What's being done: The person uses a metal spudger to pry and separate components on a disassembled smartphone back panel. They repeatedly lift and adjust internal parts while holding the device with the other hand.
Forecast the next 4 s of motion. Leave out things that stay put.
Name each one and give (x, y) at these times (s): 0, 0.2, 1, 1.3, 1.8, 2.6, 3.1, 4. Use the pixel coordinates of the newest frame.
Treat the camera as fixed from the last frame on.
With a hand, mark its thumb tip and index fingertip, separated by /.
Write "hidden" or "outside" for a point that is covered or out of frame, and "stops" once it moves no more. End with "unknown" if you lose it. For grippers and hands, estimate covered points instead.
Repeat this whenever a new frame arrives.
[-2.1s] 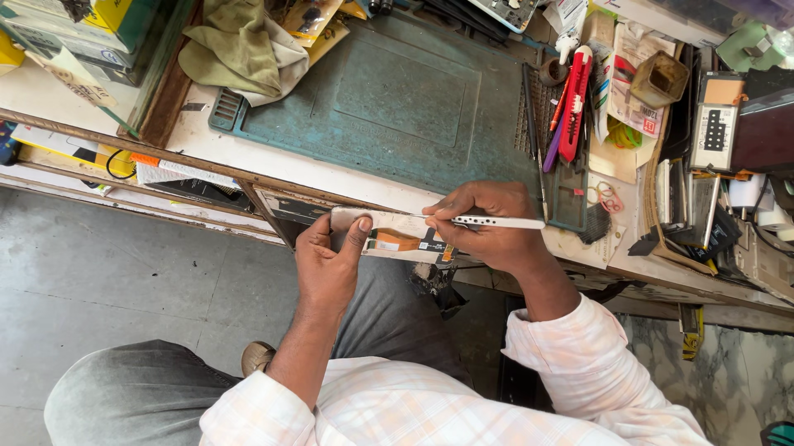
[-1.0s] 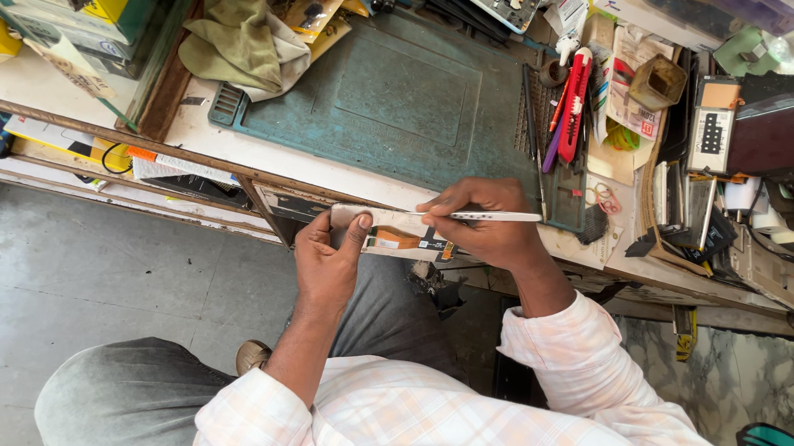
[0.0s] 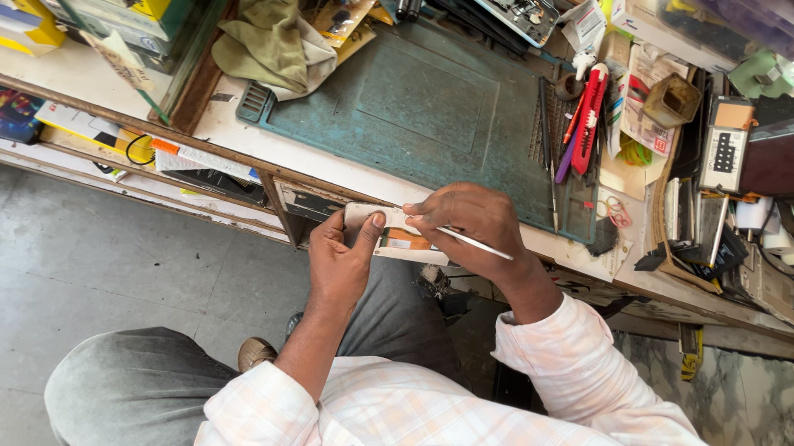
smartphone panel with orange flex cable: (401, 234) (403, 235) (433, 233) (431, 234) (429, 246) (423, 241) (423, 244) (419, 247)
metal tweezer-like spudger with perforated handle: (455, 233) (461, 231) (481, 217) (482, 210) (479, 227) (459, 228) (470, 225) (461, 224)
left hand: (381, 217)/(383, 214) (382, 216)/(384, 213) (415, 215)/(413, 221) (409, 217)/(412, 219) (405, 224)/(409, 226) (402, 220)/(404, 225) (400, 226)/(402, 229) (395, 227)/(399, 230)
right hand: (411, 229)/(419, 224) (414, 228)/(420, 221) (437, 214)/(445, 207) (438, 214)/(447, 205) (435, 228)/(442, 221) (421, 225)/(422, 219) (423, 225)/(433, 221) (413, 225)/(420, 219)

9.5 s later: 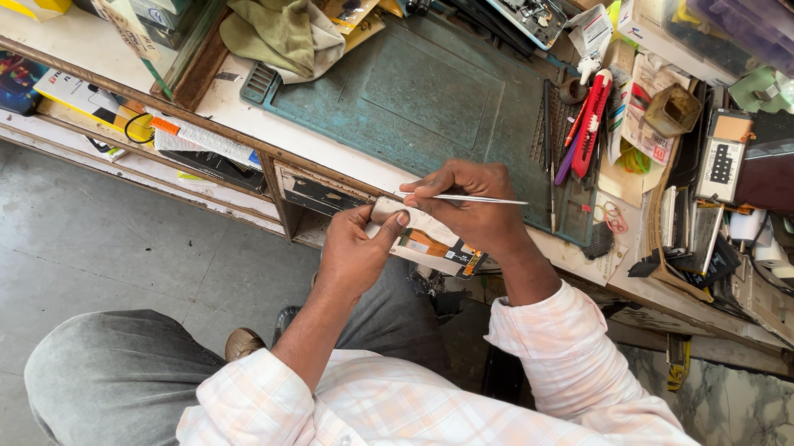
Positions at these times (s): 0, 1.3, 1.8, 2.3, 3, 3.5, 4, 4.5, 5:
smartphone panel with orange flex cable: (428, 237) (428, 244) (428, 244) (421, 260) (417, 280) (416, 281) (422, 279) (417, 254) (420, 232)
metal tweezer-like spudger with perforated handle: (462, 198) (455, 216) (457, 212) (468, 207) (475, 211) (480, 212) (472, 219) (492, 197) (516, 217)
left hand: (406, 216)/(406, 220) (408, 220)/(408, 223) (405, 221)/(409, 220) (392, 237)/(399, 236) (389, 249)/(394, 244) (396, 250)/(397, 250) (400, 254)/(404, 243) (390, 233)/(394, 225) (395, 213)/(393, 209)
right hand: (412, 203)/(419, 197) (403, 224)/(409, 212) (412, 214)/(413, 199) (427, 223)/(424, 210) (430, 235)/(430, 223) (436, 236)/(438, 225) (428, 244)/(432, 232) (446, 207)/(443, 186) (469, 217)/(472, 205)

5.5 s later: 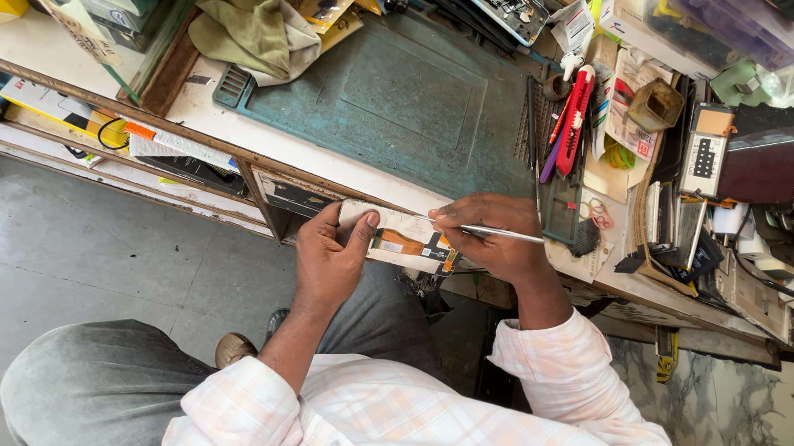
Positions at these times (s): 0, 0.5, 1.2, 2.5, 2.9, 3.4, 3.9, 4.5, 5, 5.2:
metal tweezer-like spudger with perforated handle: (480, 228) (478, 229) (467, 235) (465, 228) (470, 225) (461, 225) (456, 227) (467, 228) (467, 226) (459, 228)
right hand: (438, 227)/(439, 219) (434, 227)/(438, 220) (422, 232)/(426, 220) (416, 226)/(423, 217) (418, 224)/(427, 217) (409, 223)/(418, 217) (405, 225)/(416, 217) (413, 223)/(423, 220) (412, 224)/(422, 219) (406, 223)/(415, 218)

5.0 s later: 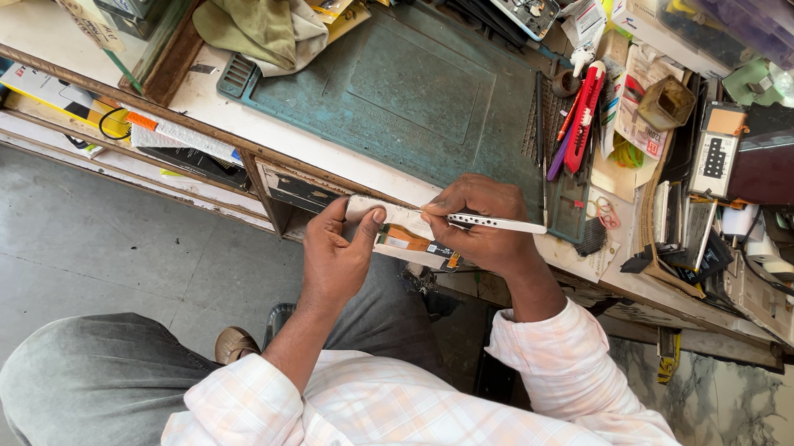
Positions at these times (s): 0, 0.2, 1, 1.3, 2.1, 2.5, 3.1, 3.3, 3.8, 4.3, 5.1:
smartphone panel with orange flex cable: (403, 232) (402, 232) (404, 233) (404, 232) (401, 233) (403, 233) (396, 265) (399, 275) (407, 285) (406, 275) (403, 237)
metal tweezer-like spudger with perforated handle: (481, 221) (472, 222) (481, 224) (484, 221) (475, 224) (470, 225) (479, 224) (480, 244) (480, 233) (494, 230) (481, 226)
left hand: (380, 211)/(380, 210) (380, 212)/(379, 210) (381, 211)/(380, 208) (382, 210)/(381, 208) (378, 212)/(377, 210) (380, 211)/(380, 209) (362, 236)/(365, 231) (368, 245)/(370, 240) (377, 255)/(380, 249) (370, 248)/(376, 239) (380, 215)/(378, 209)
right hand: (424, 217)/(435, 212) (417, 216)/(427, 210) (421, 216)/(432, 213) (426, 213)/(437, 210) (419, 218)/(428, 213) (417, 218)/(427, 213) (426, 218)/(436, 210) (421, 234)/(431, 228) (425, 225)/(430, 216) (441, 224)/(447, 212) (430, 225)/(434, 211)

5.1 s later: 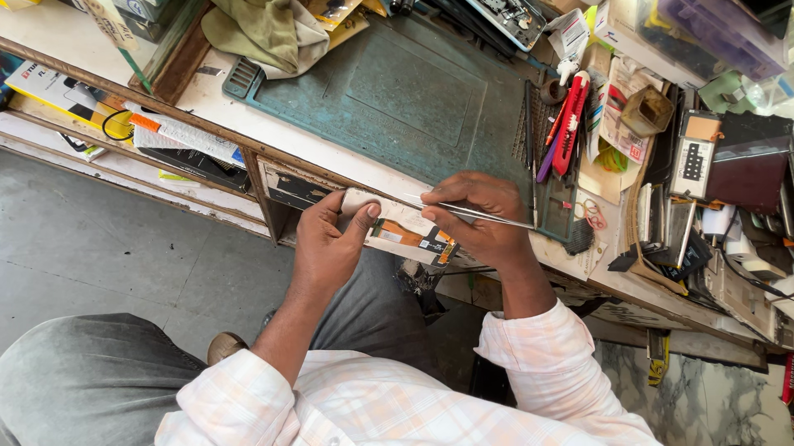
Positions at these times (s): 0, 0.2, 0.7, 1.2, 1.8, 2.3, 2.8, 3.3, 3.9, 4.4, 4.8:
smartphone panel with orange flex cable: (399, 227) (397, 223) (396, 219) (394, 221) (396, 223) (398, 225) (396, 224) (396, 226) (416, 235) (411, 230) (411, 230)
metal tweezer-like spudger with perforated handle: (473, 213) (475, 211) (463, 210) (454, 207) (457, 217) (458, 221) (456, 218) (455, 219) (469, 218) (463, 217) (457, 216)
left hand: (378, 205)/(376, 200) (374, 202)/(373, 201) (374, 198)/(373, 197) (373, 200)/(371, 201) (376, 202)/(375, 203) (377, 202)/(375, 203) (374, 203)/(373, 201) (374, 205)/(374, 202) (394, 210)/(392, 208) stops
right hand: (426, 213)/(429, 199) (427, 207)/(432, 198) (417, 209)/(421, 197) (411, 211)/(415, 198) (407, 217)/(413, 204) (409, 220)/(418, 206) (407, 219)/(416, 204) (405, 220)/(412, 206) (427, 215)/(430, 206) (420, 214)/(421, 204) (417, 211)/(419, 202)

